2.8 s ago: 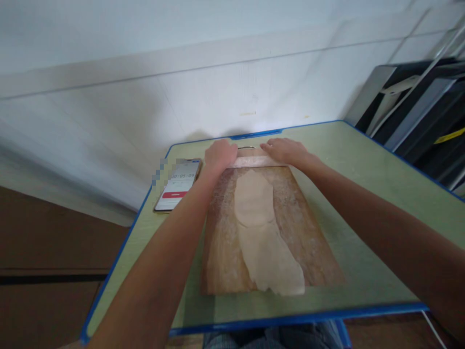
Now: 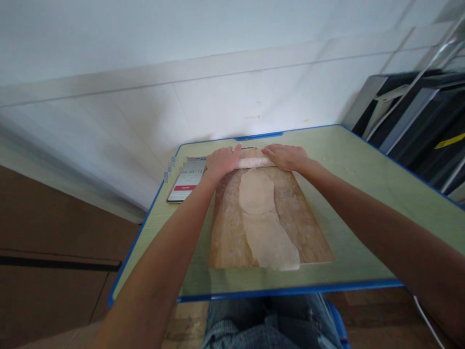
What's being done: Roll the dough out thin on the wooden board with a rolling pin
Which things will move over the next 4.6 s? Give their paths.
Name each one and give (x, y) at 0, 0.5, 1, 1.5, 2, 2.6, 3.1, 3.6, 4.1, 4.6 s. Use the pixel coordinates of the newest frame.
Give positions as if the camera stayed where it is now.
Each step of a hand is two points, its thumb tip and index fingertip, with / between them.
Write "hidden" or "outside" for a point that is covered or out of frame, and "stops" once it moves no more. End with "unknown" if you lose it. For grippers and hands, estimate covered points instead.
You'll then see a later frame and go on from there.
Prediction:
wooden rolling pin: (257, 163) (257, 160) (259, 160) (263, 193) (262, 195) (261, 188) (261, 187) (257, 191) (249, 186) (245, 175)
left hand: (240, 145)/(231, 156) (242, 144)/(233, 155) (247, 162)/(239, 159) (251, 198)/(235, 192) (257, 192)/(234, 202) (256, 184)/(234, 195) (255, 184)/(234, 191) (242, 198)/(226, 194) (238, 182)/(229, 176) (231, 160)/(225, 164)
right hand: (262, 150)/(263, 154) (261, 148)/(264, 152) (265, 162)/(269, 157) (275, 196)/(282, 192) (268, 204)/(268, 187) (264, 188)/(258, 175) (265, 188)/(261, 173) (271, 190)/(274, 184) (253, 182)/(253, 169) (243, 161)/(244, 155)

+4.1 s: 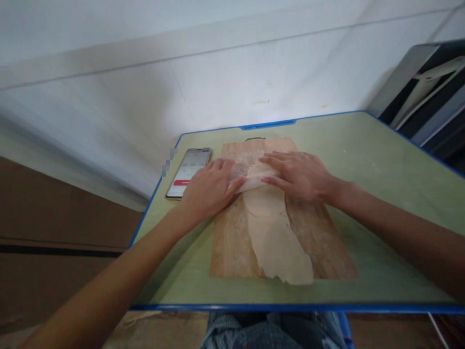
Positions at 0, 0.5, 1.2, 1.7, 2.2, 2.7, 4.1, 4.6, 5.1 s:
wooden rolling pin: (256, 182) (252, 169) (249, 164) (251, 174) (261, 171) (259, 158) (259, 168) (260, 153) (261, 150)
left hand: (244, 178)/(234, 170) (236, 153)/(229, 156) (231, 144)/(221, 153) (235, 172)/(232, 169) (253, 161)/(248, 158) (244, 131)/(235, 144) (249, 162)/(237, 160) (246, 131)/(233, 145) unknown
right hand: (261, 179)/(261, 163) (250, 154)/(250, 147) unknown

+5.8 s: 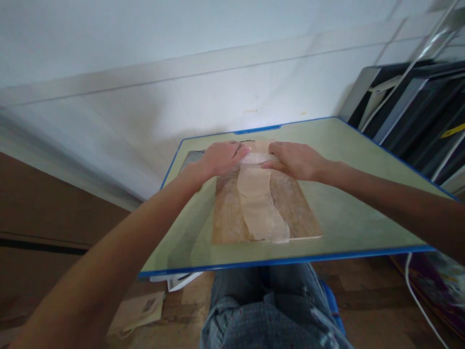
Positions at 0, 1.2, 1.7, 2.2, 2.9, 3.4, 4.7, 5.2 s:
wooden rolling pin: (258, 158) (274, 173) (280, 172) (282, 171) (272, 172) (272, 163) (272, 155) (271, 159)
left hand: (247, 149)/(241, 155) (269, 145)/(261, 153) (275, 134)/(267, 146) (279, 134)/(273, 142) (254, 158)/(250, 158) (260, 143)/(249, 152) (257, 129)/(250, 139) (258, 145)/(246, 154)
right hand: (261, 165)/(270, 159) (272, 184)/(269, 167) unknown

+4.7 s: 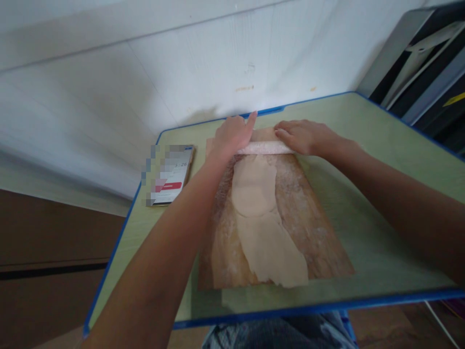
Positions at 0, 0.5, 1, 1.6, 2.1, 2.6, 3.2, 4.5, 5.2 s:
wooden rolling pin: (275, 147) (275, 155) (276, 158) (275, 150) stops
left hand: (255, 114)/(245, 127) (257, 138)/(241, 148) (254, 145)/(242, 154) (251, 134)/(244, 144) (252, 131)/(246, 138) (252, 133)/(247, 141) (252, 137)/(244, 146) (252, 137)/(245, 145) (253, 132)/(246, 141)
right hand: (277, 131)/(275, 133) (280, 149)/(281, 154) (281, 157)/(280, 157) (280, 138)/(278, 140) (278, 135)/(278, 139) (278, 137)/(278, 137) (279, 141)/(281, 147) (279, 142)/(280, 146) (277, 135)/(273, 138)

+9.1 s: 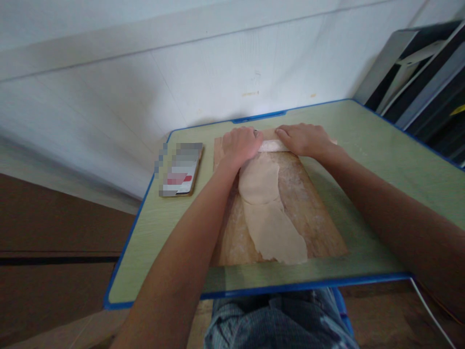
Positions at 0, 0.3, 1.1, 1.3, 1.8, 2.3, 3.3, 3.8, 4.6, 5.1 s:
wooden rolling pin: (278, 145) (278, 145) (279, 145) (279, 146) (277, 149) (275, 151) (273, 168) (290, 151) (308, 141) (319, 131)
flattened sheet of dough: (266, 207) (266, 207) (266, 207) (266, 207) (266, 207) (266, 207) (266, 207) (266, 207) (264, 203) (260, 167)
left hand: (257, 132)/(252, 139) (257, 131)/(252, 139) (260, 133)/(254, 139) (261, 134)/(254, 140) (259, 136)/(252, 143) (260, 143)/(252, 150) (272, 181)/(255, 175) (249, 152)/(245, 154) (254, 162)/(248, 143) (240, 128)/(222, 104)
right hand: (279, 132)/(279, 137) (279, 132)/(278, 136) (280, 132)/(278, 135) (280, 132)/(277, 136) (280, 140)/(282, 145) (280, 143)/(284, 150) (281, 148)/(281, 154) (323, 129)/(315, 132) (344, 123)/(330, 124) (358, 116)/(336, 121)

